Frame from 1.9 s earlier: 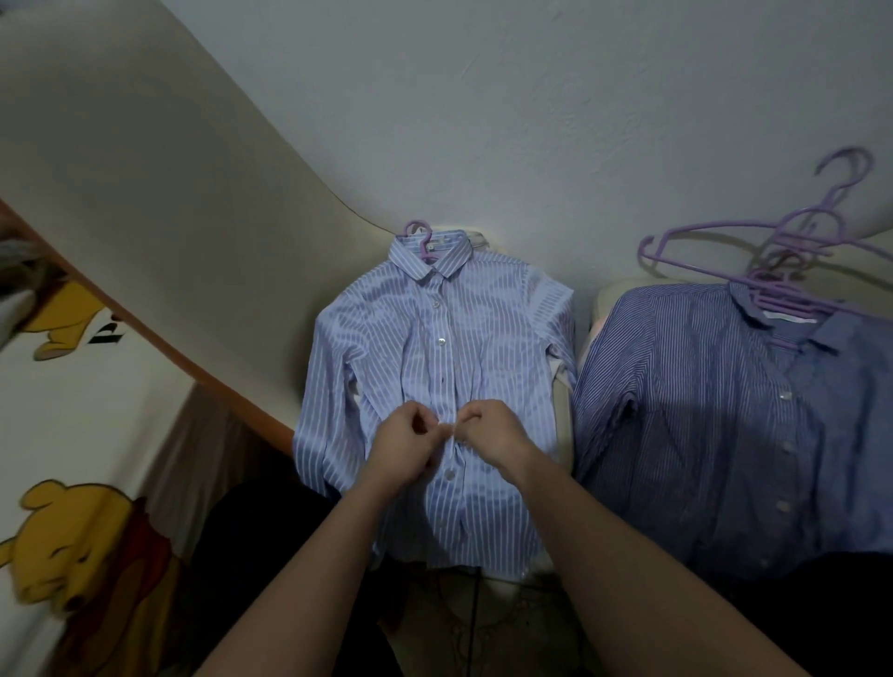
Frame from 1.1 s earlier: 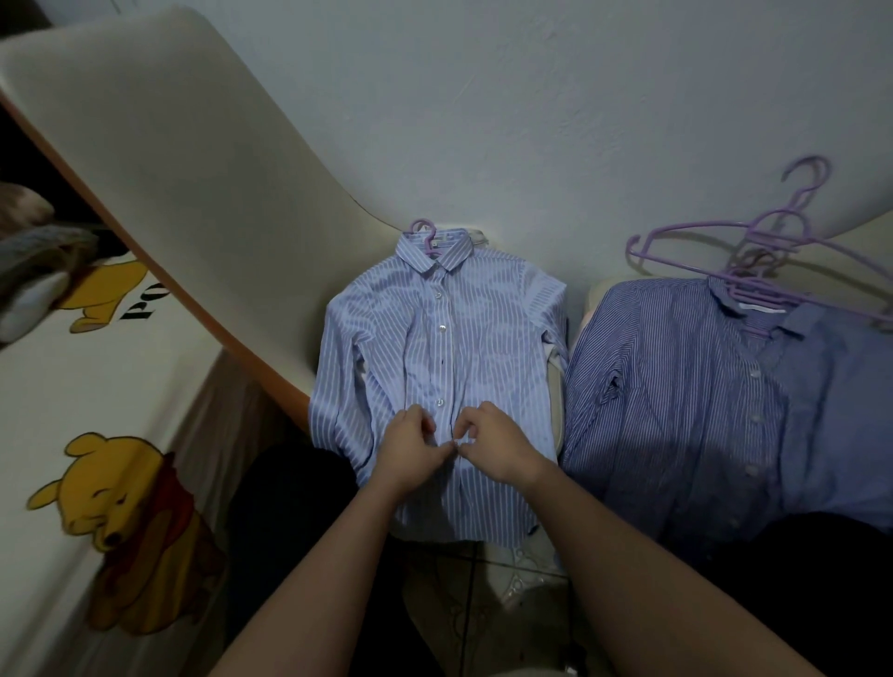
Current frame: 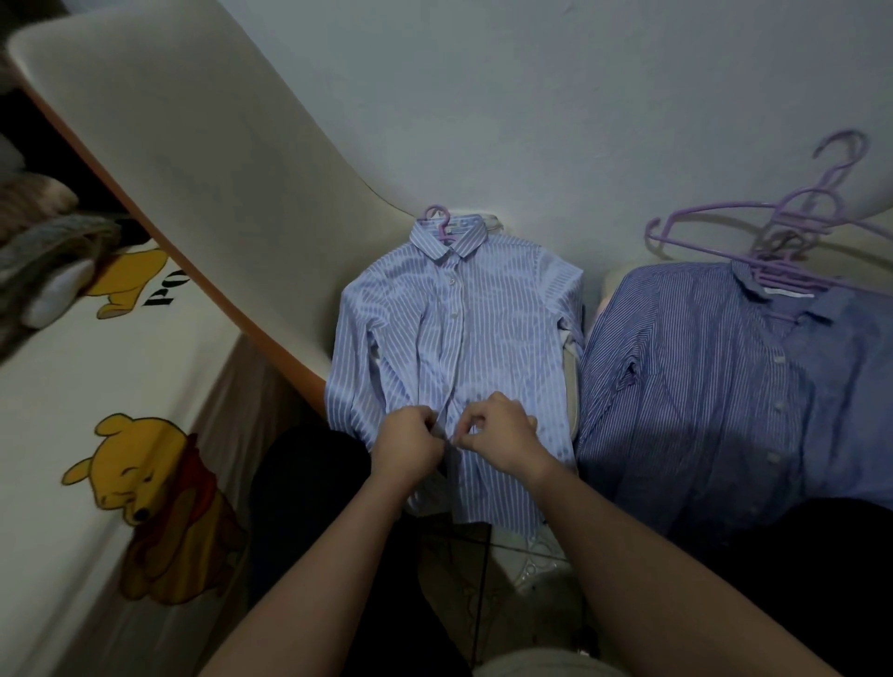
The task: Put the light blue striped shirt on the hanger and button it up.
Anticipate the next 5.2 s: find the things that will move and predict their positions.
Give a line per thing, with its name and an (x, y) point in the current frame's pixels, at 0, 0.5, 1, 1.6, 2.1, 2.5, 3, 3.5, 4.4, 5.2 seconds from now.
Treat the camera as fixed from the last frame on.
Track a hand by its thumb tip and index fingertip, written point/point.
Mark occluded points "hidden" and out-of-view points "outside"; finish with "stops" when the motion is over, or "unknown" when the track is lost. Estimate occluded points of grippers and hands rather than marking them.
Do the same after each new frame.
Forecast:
left hand: (434, 433)/(427, 443) (435, 442)/(422, 450) (442, 442)/(428, 458) (445, 441)/(449, 444) (457, 436)/(450, 444) (451, 440)/(452, 442) (451, 436)/(454, 444) (448, 441)/(453, 448) (436, 478)/(438, 481) (427, 487)/(424, 495)
right hand: (453, 436)/(460, 441) (461, 432)/(468, 445) (458, 434)/(462, 443) (461, 435)/(461, 442) (445, 424)/(485, 433) (457, 428)/(485, 447) (461, 425)/(489, 435) (460, 434)/(480, 444) (458, 446)/(453, 446) (460, 472)/(457, 472)

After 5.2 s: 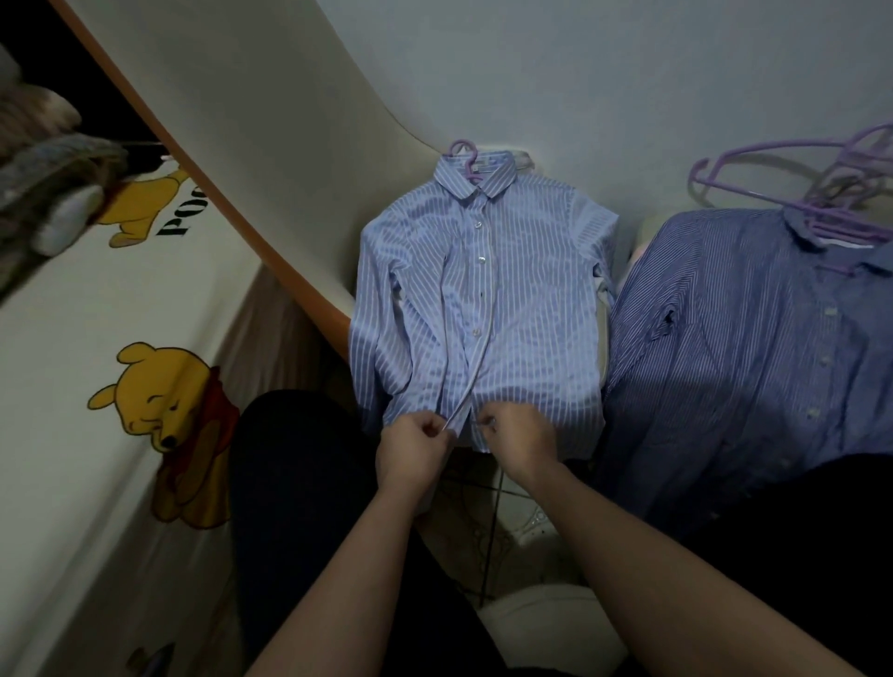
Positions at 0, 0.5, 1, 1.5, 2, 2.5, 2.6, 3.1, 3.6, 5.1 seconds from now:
left hand: (451, 429)/(448, 437) (453, 431)/(448, 441) (460, 436)/(458, 448) (466, 444)/(458, 455) (474, 443)/(452, 457) (477, 442)/(478, 449) (479, 447)/(479, 449) (481, 447)/(480, 452) (468, 441)/(475, 450) (478, 266)/(461, 245)
right hand: (483, 416)/(479, 417) (477, 408)/(477, 412) (490, 422)/(488, 432) (498, 434)/(496, 445) (485, 437)/(483, 447) (493, 438)/(492, 447) (493, 439)/(494, 448) (495, 437)/(501, 457) (495, 438)/(497, 425) (505, 166)/(500, 169)

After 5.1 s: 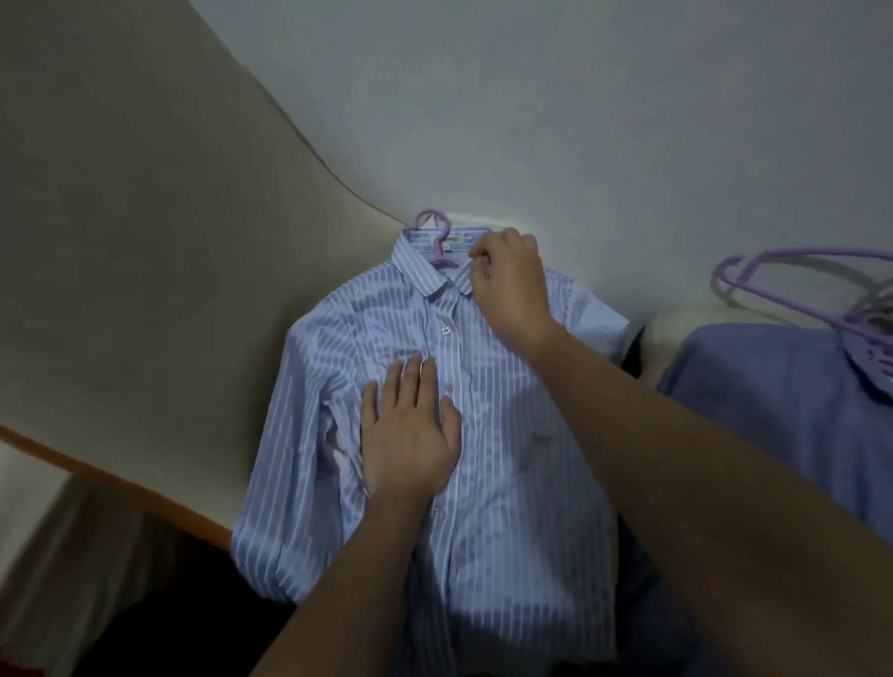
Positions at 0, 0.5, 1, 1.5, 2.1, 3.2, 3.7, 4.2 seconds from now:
light blue striped shirt: (467, 454) (467, 437) (472, 418) (476, 473) hidden hidden outside outside
purple plastic hanger: (445, 260) (444, 252) (459, 222) (537, 58) hidden hidden hidden outside
left hand: (443, 396)/(423, 357) (443, 397)/(423, 361) (444, 395)/(427, 355) (357, 353)/(323, 290) unknown
right hand: (483, 259)/(477, 259) (462, 258)/(455, 237) (481, 206)/(479, 178) outside unknown

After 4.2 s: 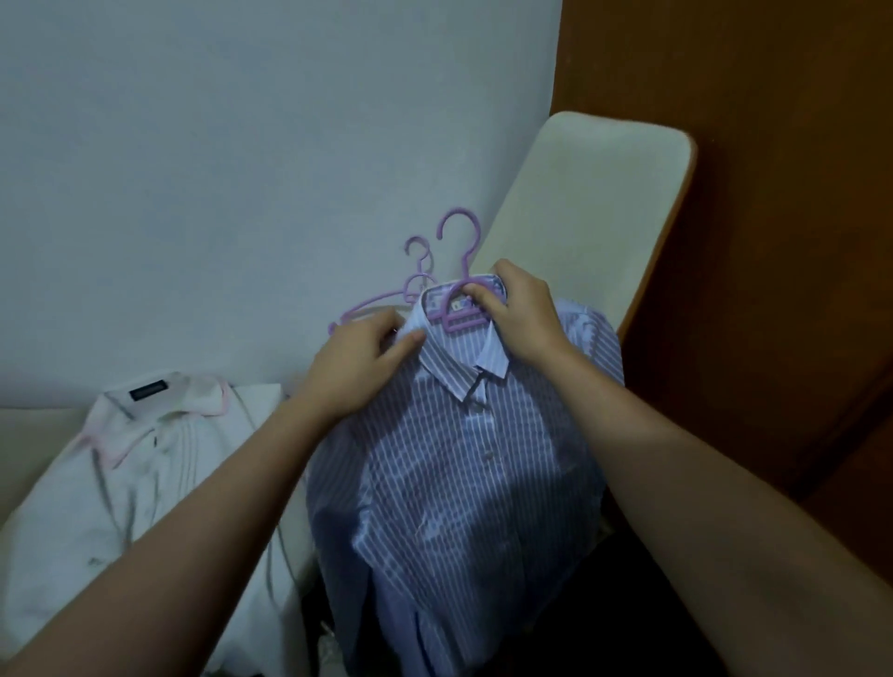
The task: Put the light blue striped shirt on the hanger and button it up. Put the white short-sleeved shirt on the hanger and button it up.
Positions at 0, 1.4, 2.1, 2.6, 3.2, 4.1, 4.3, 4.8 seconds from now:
light blue striped shirt: (467, 496) (454, 433) (453, 426) (443, 420) stops
purple plastic hanger: (465, 307) (429, 346) (430, 330) stops
purple plastic hanger: (416, 296) (427, 241) (437, 228) (425, 230) (310, 170) (209, 326) (224, 331) (240, 334)
white shirt with pink-trimmed collar: (160, 516) (160, 516) (160, 516) (160, 516) (160, 516) (160, 516) (197, 529) (199, 523)
left hand: (418, 332)/(401, 344) (391, 365)/(380, 378) (396, 339)/(385, 351) (379, 338)/(361, 327) (266, 333)/(250, 317) (142, 434)/(147, 426) (147, 424)/(152, 421) (151, 423)/(119, 419)
right hand: (468, 285)/(493, 296) (469, 247)/(467, 247) (483, 250)/(481, 241) (470, 252)/(466, 245) (385, 202)/(389, 222) (266, 333)/(271, 348) (277, 341)/(282, 355) (291, 343)/(295, 357)

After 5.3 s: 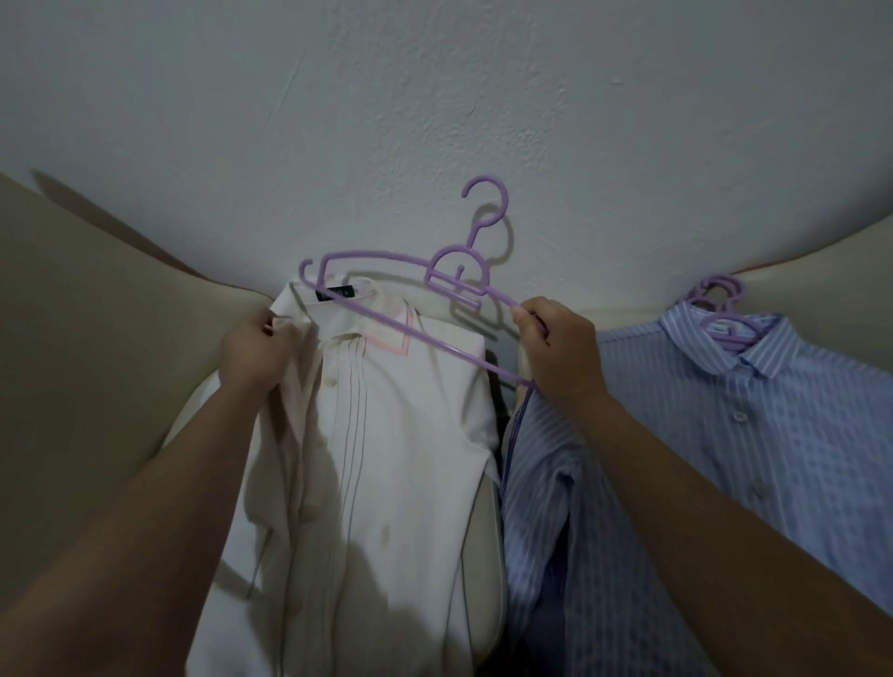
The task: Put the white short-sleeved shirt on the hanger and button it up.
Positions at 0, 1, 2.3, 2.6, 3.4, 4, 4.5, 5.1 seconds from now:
purple plastic hanger: (456, 279) (291, 314) (290, 313) (256, 324) (154, 277) (272, 298) (287, 315) (280, 327)
white shirt with pink-trimmed collar: (356, 482) (284, 533) (286, 544) (286, 541) (236, 591) (302, 485) (314, 463) (323, 472)
left hand: (286, 325)/(287, 339) (262, 269)/(265, 283) (285, 257)/(254, 277) (258, 266)/(250, 284) (138, 272)/(167, 256) (266, 286)/(277, 296) (288, 323)/(283, 310) (313, 375)/(299, 375)
right hand: (522, 309)/(519, 328) (387, 316)/(389, 337) (393, 294)/(395, 314) (386, 346)/(401, 334) (461, 270)/(463, 291) (309, 278)/(333, 281) (336, 352)/(344, 323) (339, 369)/(346, 372)

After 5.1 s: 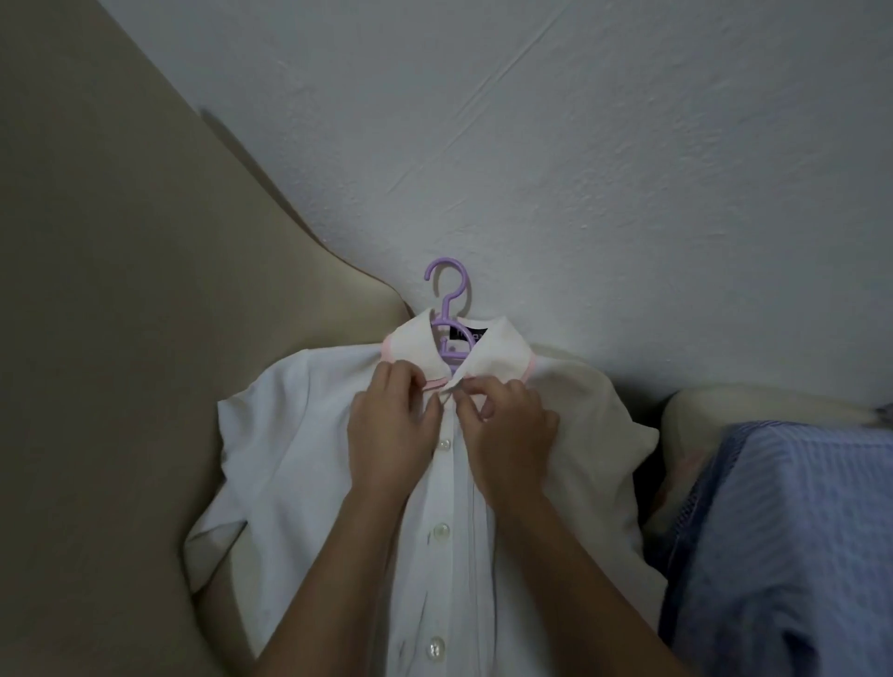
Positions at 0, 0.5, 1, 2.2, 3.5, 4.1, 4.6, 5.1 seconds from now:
white shirt with pink-trimmed collar: (441, 523) (432, 492) (432, 476) (437, 474) stops
left hand: (433, 393)/(421, 390) (426, 370)/(433, 351) (419, 345)/(410, 353) (423, 357)/(427, 369) (423, 358)/(433, 355) (433, 363)/(433, 357) (437, 357)/(435, 355) (441, 360)/(440, 355)
right hand: (463, 392)/(468, 396) (439, 361)/(455, 347) (442, 336)/(449, 343) (432, 356)/(441, 352) (445, 353)/(442, 357) (435, 356)/(438, 354) (444, 352)/(442, 352) (463, 348)/(454, 354)

